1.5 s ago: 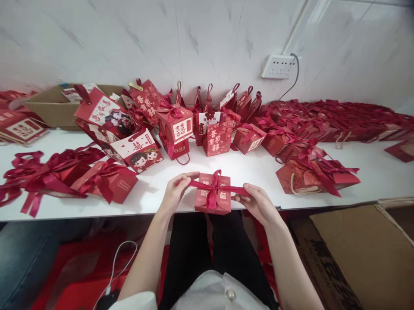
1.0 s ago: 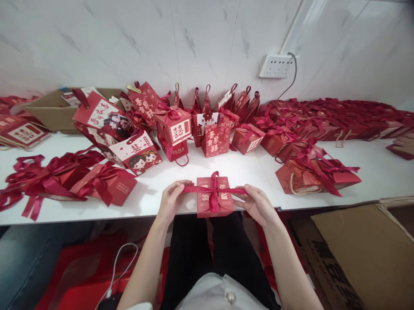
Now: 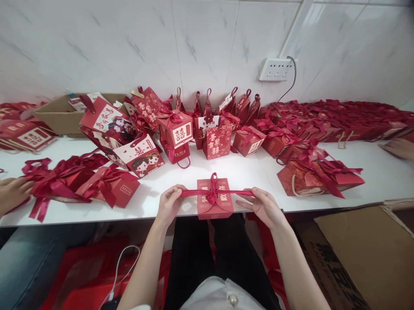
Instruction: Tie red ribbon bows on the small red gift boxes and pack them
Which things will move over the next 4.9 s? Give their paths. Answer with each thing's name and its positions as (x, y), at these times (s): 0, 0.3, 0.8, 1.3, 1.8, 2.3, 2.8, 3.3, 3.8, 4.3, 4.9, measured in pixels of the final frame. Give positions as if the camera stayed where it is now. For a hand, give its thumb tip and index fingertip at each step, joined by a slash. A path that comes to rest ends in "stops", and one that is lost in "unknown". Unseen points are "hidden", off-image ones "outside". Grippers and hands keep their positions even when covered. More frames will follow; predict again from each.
small red gift box with ribbon: (215, 198) (214, 197) (219, 197) (219, 197) (215, 196) (226, 197) (232, 212) (236, 218) (229, 219) (231, 223) (228, 224)
left hand: (183, 189)/(179, 196) (181, 189)/(178, 196) (170, 183)/(170, 187) (171, 183)/(170, 187) (161, 178)/(160, 181) (142, 175)/(139, 177) (130, 154)/(128, 156) (126, 127)/(126, 131) (144, 138)/(145, 148) (215, 129)/(214, 115) (223, 117)/(216, 96)
right hand: (252, 188)/(250, 191) (261, 188)/(261, 191) (265, 183)/(268, 186) (266, 183)/(269, 186) (273, 174)/(272, 178) (303, 162)/(306, 173) (329, 142)/(329, 151) (354, 105)/(356, 123) (310, 142)/(320, 160) (261, 114)/(264, 121) (241, 100)/(249, 105)

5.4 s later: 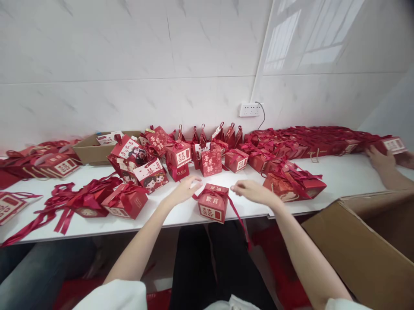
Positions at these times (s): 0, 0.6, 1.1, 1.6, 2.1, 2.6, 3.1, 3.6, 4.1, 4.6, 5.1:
left hand: (201, 185)/(200, 184) (206, 195)/(197, 201) (201, 195)/(193, 205) (203, 197)/(196, 208) (205, 199)/(201, 204) (198, 198)/(206, 198) (211, 190)/(209, 194) (214, 184)/(214, 186) (212, 195)/(213, 197) (212, 188)/(213, 197) (211, 189)/(213, 198)
right hand: (232, 189)/(241, 197) (222, 198)/(229, 206) (224, 200)/(230, 206) (226, 197)/(233, 206) (214, 191)/(210, 193) (215, 193)/(214, 192) (214, 192)/(211, 192) (215, 193)/(214, 195) (214, 191)/(214, 194) (217, 190)/(215, 193) (216, 192)/(220, 187)

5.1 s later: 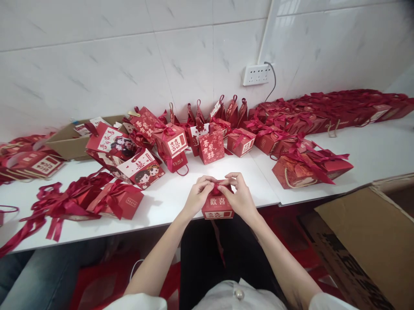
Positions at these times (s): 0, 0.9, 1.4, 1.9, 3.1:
left hand: (213, 183)/(216, 193) (210, 184)/(213, 196) (210, 188)/(216, 199) (209, 192)/(212, 191) (202, 195)/(203, 199)
right hand: (219, 186)/(224, 179) (223, 196)/(219, 195) (220, 194)/(217, 195) (227, 191)/(220, 194) (231, 191)/(229, 194)

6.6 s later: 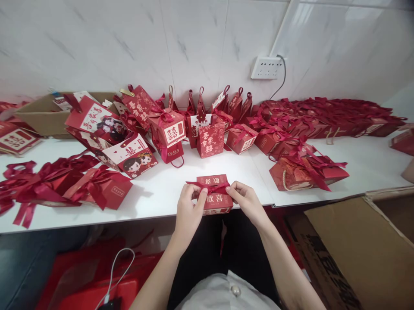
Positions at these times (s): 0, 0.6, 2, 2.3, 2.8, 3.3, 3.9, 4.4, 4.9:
small red gift box with ribbon: (214, 195) (215, 193) (215, 198) (215, 200) (216, 199) (215, 197) (220, 197) (223, 199) (225, 201)
left hand: (204, 189)/(203, 196) (203, 189)/(203, 196) (204, 191)/(203, 197) (203, 195)/(203, 200) (202, 196)/(202, 202) (204, 193)/(203, 199) (208, 194)/(214, 192) (210, 199)/(221, 196) (214, 203)/(222, 198)
right hand: (226, 186)/(233, 197) (228, 182)/(233, 193) (199, 178)/(202, 179) (198, 179)/(196, 182) (199, 172)/(199, 175) (217, 196)/(213, 191) (247, 179)/(239, 188) (231, 186)/(229, 186) (230, 180)/(238, 183)

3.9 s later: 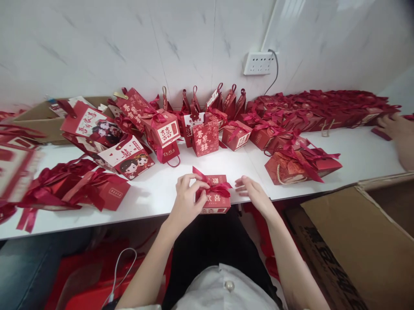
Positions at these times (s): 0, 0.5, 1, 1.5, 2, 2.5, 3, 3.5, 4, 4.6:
left hand: (202, 191)/(208, 189) (205, 196)/(215, 193) (208, 200)/(216, 195) (205, 193)/(219, 184) (199, 189)/(196, 192) (202, 188)/(195, 200) (202, 190)/(196, 202) (204, 192)/(197, 203) (204, 192)/(198, 204) (204, 195)/(218, 187)
right hand: (240, 175)/(234, 185) (225, 182)/(223, 183) (223, 177)/(231, 180) (234, 159)/(237, 158) (227, 190)/(230, 194) (228, 183)/(235, 194) (230, 182)/(237, 193) (203, 177)/(207, 177) (206, 176)/(207, 179) (230, 169)/(227, 184)

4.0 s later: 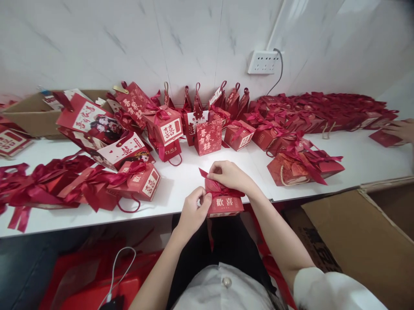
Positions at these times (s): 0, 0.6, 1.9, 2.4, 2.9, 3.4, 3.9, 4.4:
small red gift box with ribbon: (224, 197) (225, 195) (227, 187) (226, 189) (234, 190) (297, 219) outside outside
left hand: (209, 192)/(202, 204) (209, 195)/(223, 187) (205, 197)/(202, 182) (214, 177)/(213, 170) (224, 210)/(209, 177) (273, 233)/(282, 184) outside outside/(392, 234)
right hand: (210, 175)/(211, 178) (235, 169)/(231, 184) (249, 198)/(253, 188) (221, 207)/(249, 179) (244, 210)/(249, 179) (304, 242)/(327, 196) outside outside

